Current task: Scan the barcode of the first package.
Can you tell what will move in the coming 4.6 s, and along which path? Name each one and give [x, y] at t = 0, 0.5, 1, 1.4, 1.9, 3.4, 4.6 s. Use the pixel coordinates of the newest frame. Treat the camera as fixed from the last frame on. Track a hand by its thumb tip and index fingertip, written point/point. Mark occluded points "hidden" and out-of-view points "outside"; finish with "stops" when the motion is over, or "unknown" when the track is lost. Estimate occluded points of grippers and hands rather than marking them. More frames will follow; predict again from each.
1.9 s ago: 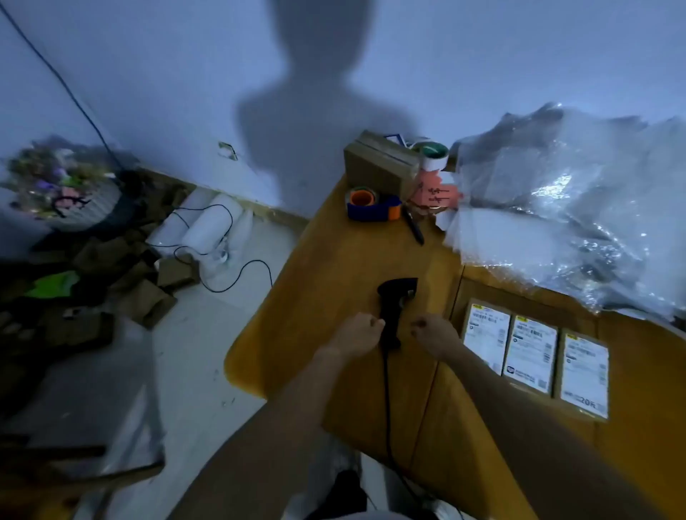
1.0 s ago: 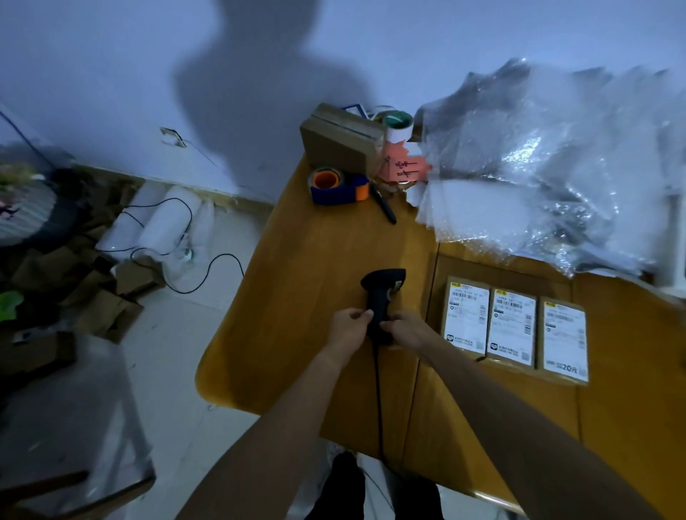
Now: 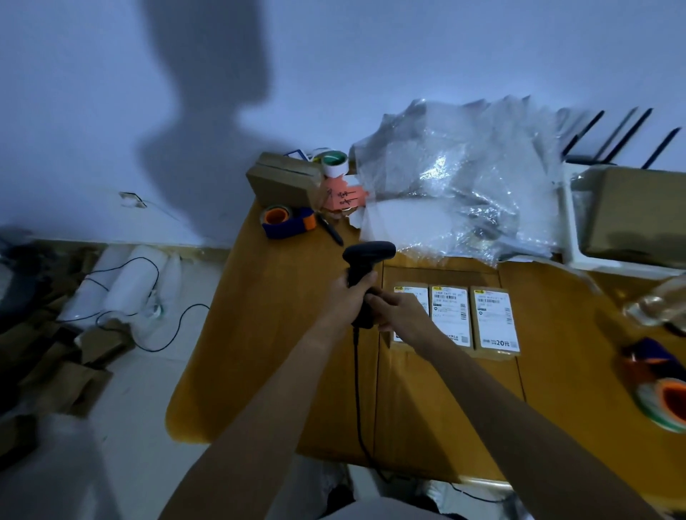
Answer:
black barcode scanner: [362, 269] [349, 298] [345, 308] [338, 311] [326, 313] [361, 304] [366, 272]
small cardboard box with white label: [412, 308] [412, 308] [412, 308] [412, 308] [386, 314] [431, 288] [459, 262]
left hand: [373, 272]/[372, 275] [363, 300]/[358, 308] [361, 313]/[355, 309] [356, 318]/[347, 315] [344, 320]/[336, 321] [381, 312]/[380, 314] [395, 282]/[385, 290]
right hand: [370, 296]/[365, 301] [418, 315]/[422, 325] [425, 330]/[428, 330] [416, 327]/[428, 323] [380, 329]/[403, 325] [423, 311]/[442, 296] [440, 282]/[454, 265]

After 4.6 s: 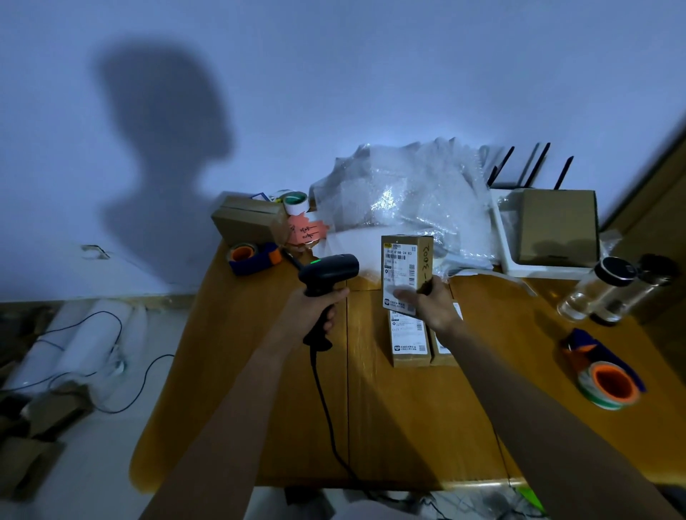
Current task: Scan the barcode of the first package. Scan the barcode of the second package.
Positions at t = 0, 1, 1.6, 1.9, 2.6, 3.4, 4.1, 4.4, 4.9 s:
black barcode scanner: [320, 286] [314, 289] [297, 302] [282, 311] [272, 325] [284, 325] [309, 321] stops
small cardboard box with white label: [405, 274] [400, 276] [373, 300] [353, 321] [351, 333] [365, 330] stops
left hand: [349, 294]/[341, 303] [340, 295]/[333, 306] [324, 307]/[315, 319] [310, 314]/[300, 329] [299, 328]/[289, 343] [310, 329]/[300, 346] [334, 329]/[325, 340] stops
right hand: [390, 293]/[403, 277] [387, 294]/[398, 279] [370, 322]/[376, 318] [351, 339]/[360, 336] [350, 357]/[356, 356] [363, 350]/[365, 357] [402, 345]/[425, 332] [401, 349]/[430, 331] [395, 350]/[416, 347]

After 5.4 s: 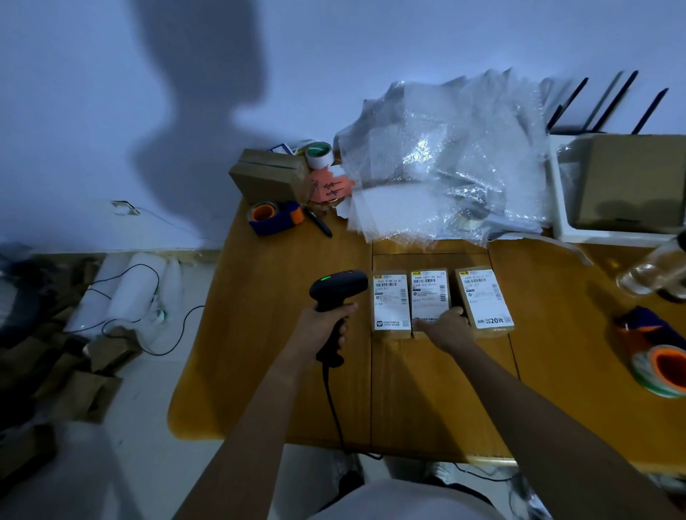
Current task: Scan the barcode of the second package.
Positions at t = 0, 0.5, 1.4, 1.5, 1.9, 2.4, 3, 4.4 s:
black barcode scanner: [331, 299] [336, 298] [363, 261] [366, 253] [372, 242] [370, 246] [360, 251] [340, 296]
small cardboard box with white label: [430, 299] [427, 300] [462, 256] [463, 252] [470, 231] [463, 233] [466, 238] [427, 302]
left hand: [358, 307]/[349, 319] [362, 307]/[353, 317] [393, 274]/[383, 285] [397, 266]/[386, 278] [406, 256]/[397, 267] [405, 261]/[394, 273] [390, 264]/[378, 274] [370, 301]/[360, 316]
right hand: [414, 321]/[460, 311] [423, 322]/[444, 324] [449, 284]/[455, 271] [449, 278]/[453, 263] [452, 260]/[471, 254] [446, 259]/[467, 254] [450, 266]/[466, 257] [430, 319]/[431, 324]

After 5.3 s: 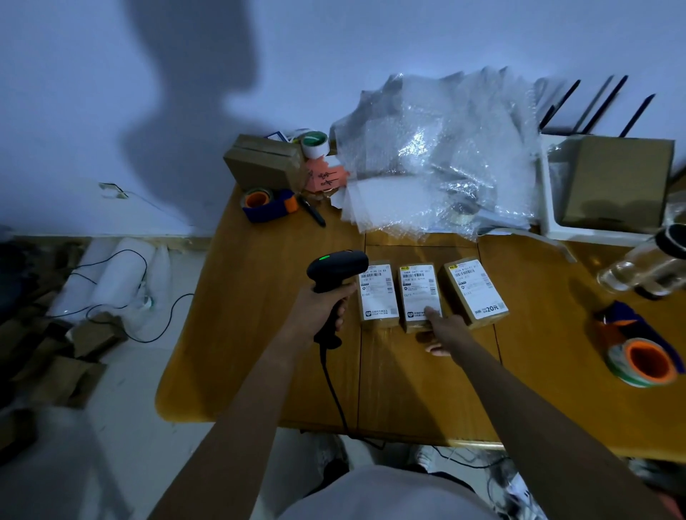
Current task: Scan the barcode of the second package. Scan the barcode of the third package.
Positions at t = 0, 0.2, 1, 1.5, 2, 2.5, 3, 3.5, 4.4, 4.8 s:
black barcode scanner: [329, 281] [331, 279] [365, 271] [378, 274] [369, 282] [367, 270] [371, 234] [369, 216] [366, 224] [367, 226]
small cardboard box with white label marked 20: [476, 291] [476, 291] [475, 285] [480, 290] [474, 293] [478, 301] [488, 247] [480, 207] [475, 214] [476, 217]
left hand: [358, 288]/[351, 300] [358, 286]/[353, 299] [392, 283]/[384, 289] [403, 288]/[392, 294] [396, 294]/[390, 295] [394, 282]/[383, 289] [403, 247]/[386, 264] [403, 229]/[387, 249] [401, 236]/[383, 257] [402, 240]/[386, 258]
right hand: [427, 307]/[435, 323] [423, 308]/[423, 322] [462, 293]/[481, 287] [469, 310]/[501, 296] [457, 313]/[504, 303] [460, 309]/[467, 317] [461, 263]/[468, 255] [455, 227]/[480, 206] [450, 230]/[473, 211] [449, 231]/[472, 212]

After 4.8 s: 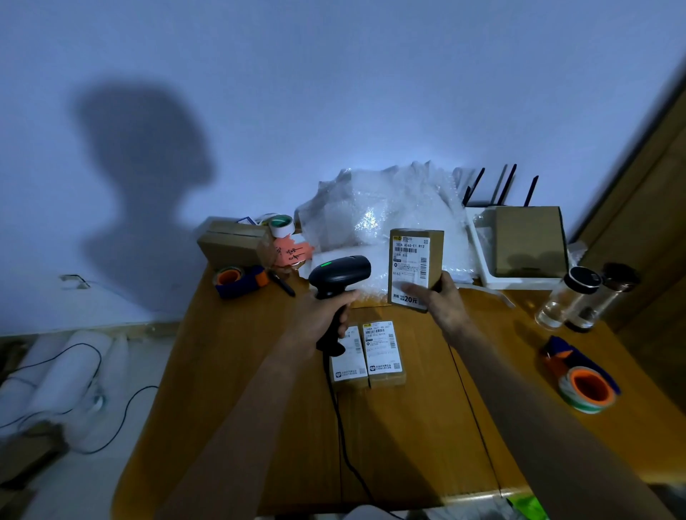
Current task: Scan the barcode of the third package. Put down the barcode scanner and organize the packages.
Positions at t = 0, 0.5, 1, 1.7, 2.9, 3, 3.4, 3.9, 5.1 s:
black barcode scanner: [331, 286] [335, 291] [337, 291] [336, 299] [329, 338] [327, 339] [326, 342] [317, 346] [295, 336]
small cardboard box with white label marked 20: [414, 270] [416, 281] [417, 279] [422, 291] [429, 343] [425, 344] stops
left hand: [362, 295]/[349, 312] [363, 301]/[351, 318] [366, 301]/[354, 317] [364, 308]/[353, 322] [354, 346]/[346, 358] [353, 346]/[345, 357] [353, 349]/[344, 360] [342, 352]/[338, 359] [304, 340]/[306, 346]
right hand: [400, 286]/[417, 269] [404, 297]/[417, 282] [405, 295]/[419, 280] [408, 308]/[417, 306] [430, 349]/[445, 357] [428, 352]/[446, 357] [424, 354]/[438, 360] [426, 356]/[433, 361] [321, 340]/[319, 355]

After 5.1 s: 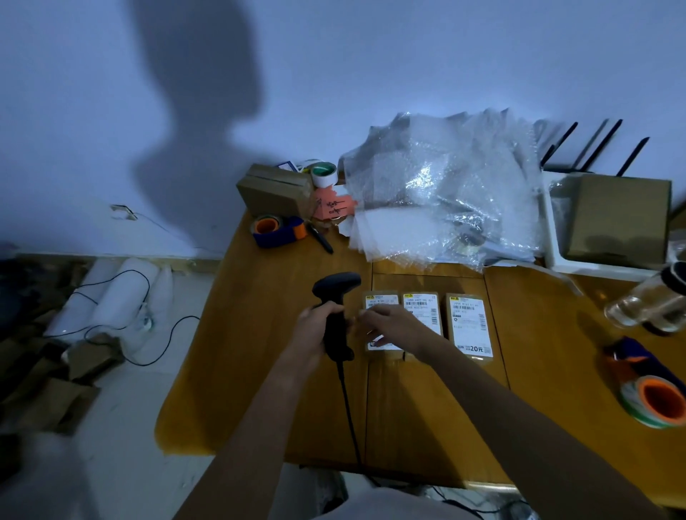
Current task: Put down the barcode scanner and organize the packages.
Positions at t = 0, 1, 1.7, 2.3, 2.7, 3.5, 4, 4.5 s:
black barcode scanner: [333, 302] [325, 311] [326, 316] stops
small cardboard box with white label: [383, 319] [383, 319] [383, 319] [383, 319] [383, 319] [385, 323] [390, 322] [401, 325]
small cardboard box with white label: [423, 315] [423, 315] [423, 315] [423, 315] [423, 315] [423, 315] [431, 324] [443, 325]
left hand: [343, 309]/[344, 313] [320, 324]/[318, 316] [323, 325]/[319, 319] [317, 324]/[315, 321] [331, 307]/[334, 309] [378, 339]/[363, 323] [381, 338]/[369, 321] [391, 342]/[378, 323]
right hand: [362, 311]/[357, 326] [320, 335]/[329, 325] [326, 340]/[325, 341] [327, 326]/[331, 328] [362, 304]/[361, 306] [479, 345]/[497, 340] [484, 350]/[493, 341] [496, 350]/[505, 341]

